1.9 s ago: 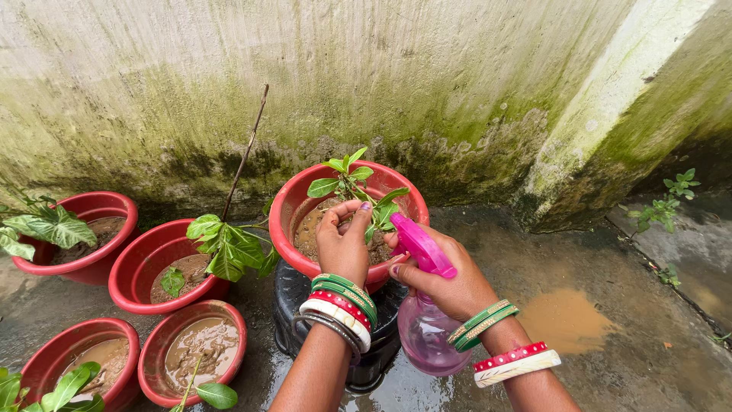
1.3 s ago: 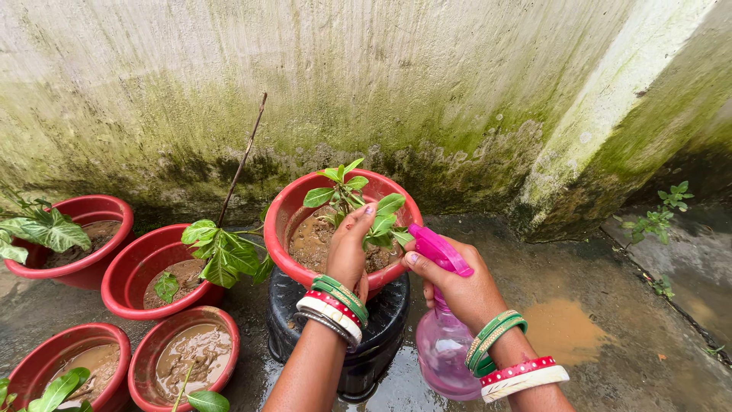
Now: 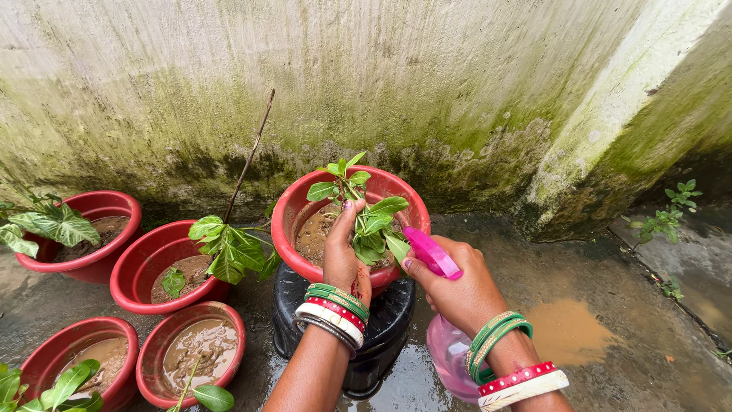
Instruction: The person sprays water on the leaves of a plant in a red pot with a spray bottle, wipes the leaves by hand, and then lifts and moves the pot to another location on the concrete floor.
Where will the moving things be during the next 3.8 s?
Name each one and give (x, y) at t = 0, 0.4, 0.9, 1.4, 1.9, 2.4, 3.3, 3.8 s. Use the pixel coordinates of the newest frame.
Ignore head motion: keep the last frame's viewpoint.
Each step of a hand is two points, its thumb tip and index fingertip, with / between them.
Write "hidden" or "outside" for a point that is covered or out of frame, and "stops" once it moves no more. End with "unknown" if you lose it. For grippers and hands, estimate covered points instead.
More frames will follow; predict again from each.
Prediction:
left hand: (345, 203)/(365, 194) (378, 230)/(360, 197) (353, 217)/(348, 209) (344, 212)/(356, 205) (346, 211)/(358, 205) (346, 207)/(358, 196) (370, 221)/(380, 218) (367, 222)/(329, 178)
right hand: (406, 264)/(409, 258) (399, 267)/(403, 261) (396, 269)/(401, 259) (391, 273)/(398, 268) (394, 267)/(399, 265) (392, 270)/(395, 267) (422, 257)/(419, 251) (424, 257)/(414, 252)

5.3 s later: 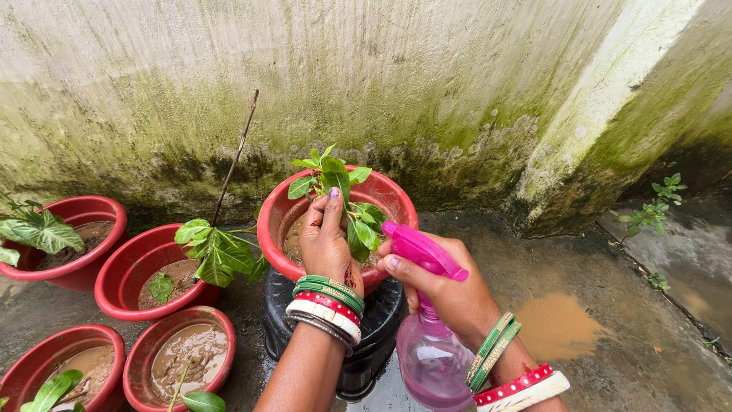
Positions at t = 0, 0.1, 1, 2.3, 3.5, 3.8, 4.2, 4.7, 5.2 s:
pink spray bottle: (431, 327) (431, 327) (427, 321) (425, 323) (423, 315) (423, 324) (422, 313) (426, 311) (424, 319)
left hand: (332, 193)/(337, 194) (329, 194)/(336, 194) (329, 198)/(338, 200) (340, 216)/(300, 200) (339, 207)/(310, 199) (347, 209)/(304, 198) (351, 208)/(317, 197) stops
right hand: (389, 260)/(382, 253) (388, 259)/(383, 256) (383, 263)/(379, 253) (382, 264)/(378, 253) (387, 253)/(385, 247) (381, 264)/(377, 257) (388, 255)/(384, 248) (395, 247)/(393, 239) (387, 256)/(382, 252)

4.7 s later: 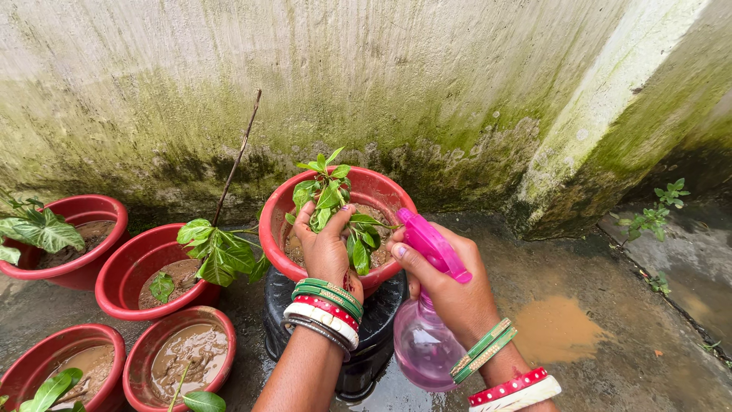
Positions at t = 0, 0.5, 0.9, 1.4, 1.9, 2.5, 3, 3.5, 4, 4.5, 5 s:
pink spray bottle: (427, 311) (425, 319) (433, 332) (433, 329) (422, 328) (404, 328) (389, 329) (405, 329) (410, 321) (415, 330) (414, 336)
left hand: (349, 208)/(314, 199) (348, 205)/(315, 197) (312, 197)/(308, 185) (341, 212)/(297, 181) (356, 204)/(343, 166) (307, 204)/(313, 188) (311, 205)/(333, 201) (319, 217)/(329, 185) (310, 200)/(332, 188) (314, 199)/(336, 187) (317, 195)/(340, 183)
right hand: (396, 247)/(394, 239) (387, 256)/(383, 252) (383, 277)/(374, 266) (387, 266)/(383, 263) (390, 269)/(382, 256) (369, 273)/(362, 264) (360, 275)/(352, 269) (375, 274)/(369, 262) (380, 267)/(375, 252) (375, 274)/(372, 267) (370, 281)/(367, 272)

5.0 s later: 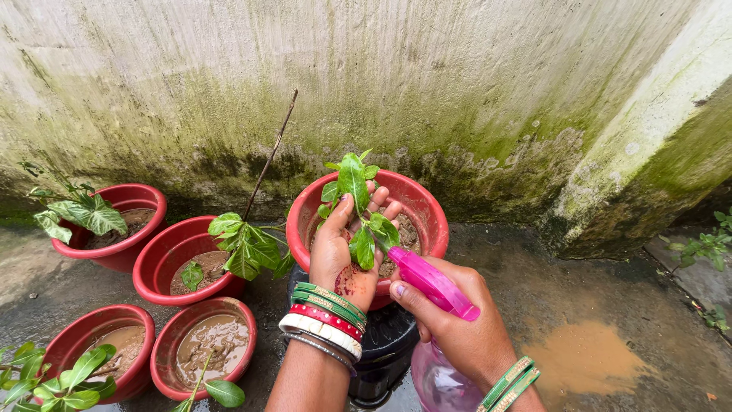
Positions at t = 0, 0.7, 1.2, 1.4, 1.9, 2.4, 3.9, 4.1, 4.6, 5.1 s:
pink spray bottle: (436, 350) (438, 339) (435, 336) (434, 332) (435, 330) (432, 340) stops
left hand: (345, 196)/(369, 186) (346, 198)/(368, 186) (359, 198)/(377, 185) (362, 198)/(376, 185) (365, 197)/(382, 190) (351, 194)/(365, 185) (342, 210)/(375, 202) (336, 205)/(365, 194) (329, 204)/(325, 197) (334, 205)/(352, 197)
right hand: (394, 288)/(391, 279) (407, 275)/(409, 265) (409, 275)/(409, 263) (409, 274)/(409, 258) (411, 271)/(411, 261) (401, 280)/(403, 260) (402, 276)/(408, 258) (402, 280)/(407, 260) (402, 280)/(408, 255) (404, 279)/(407, 268)

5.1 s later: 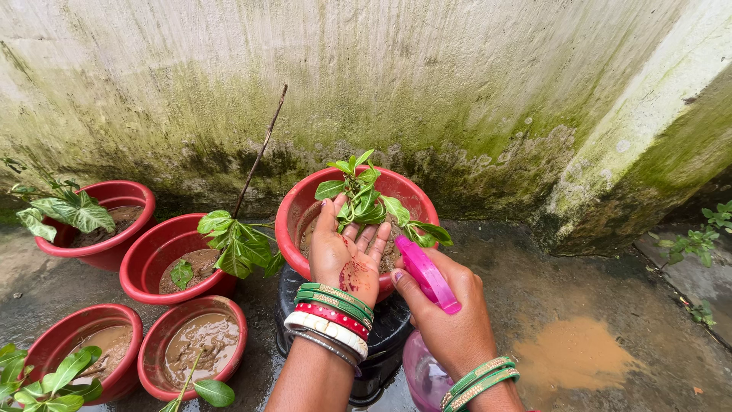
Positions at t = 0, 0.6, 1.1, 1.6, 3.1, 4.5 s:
left hand: (326, 200)/(345, 193) (328, 202)/(356, 197) (330, 203)/(356, 201) (332, 203)/(356, 194) (335, 204)/(364, 198) (338, 204)/(361, 204)

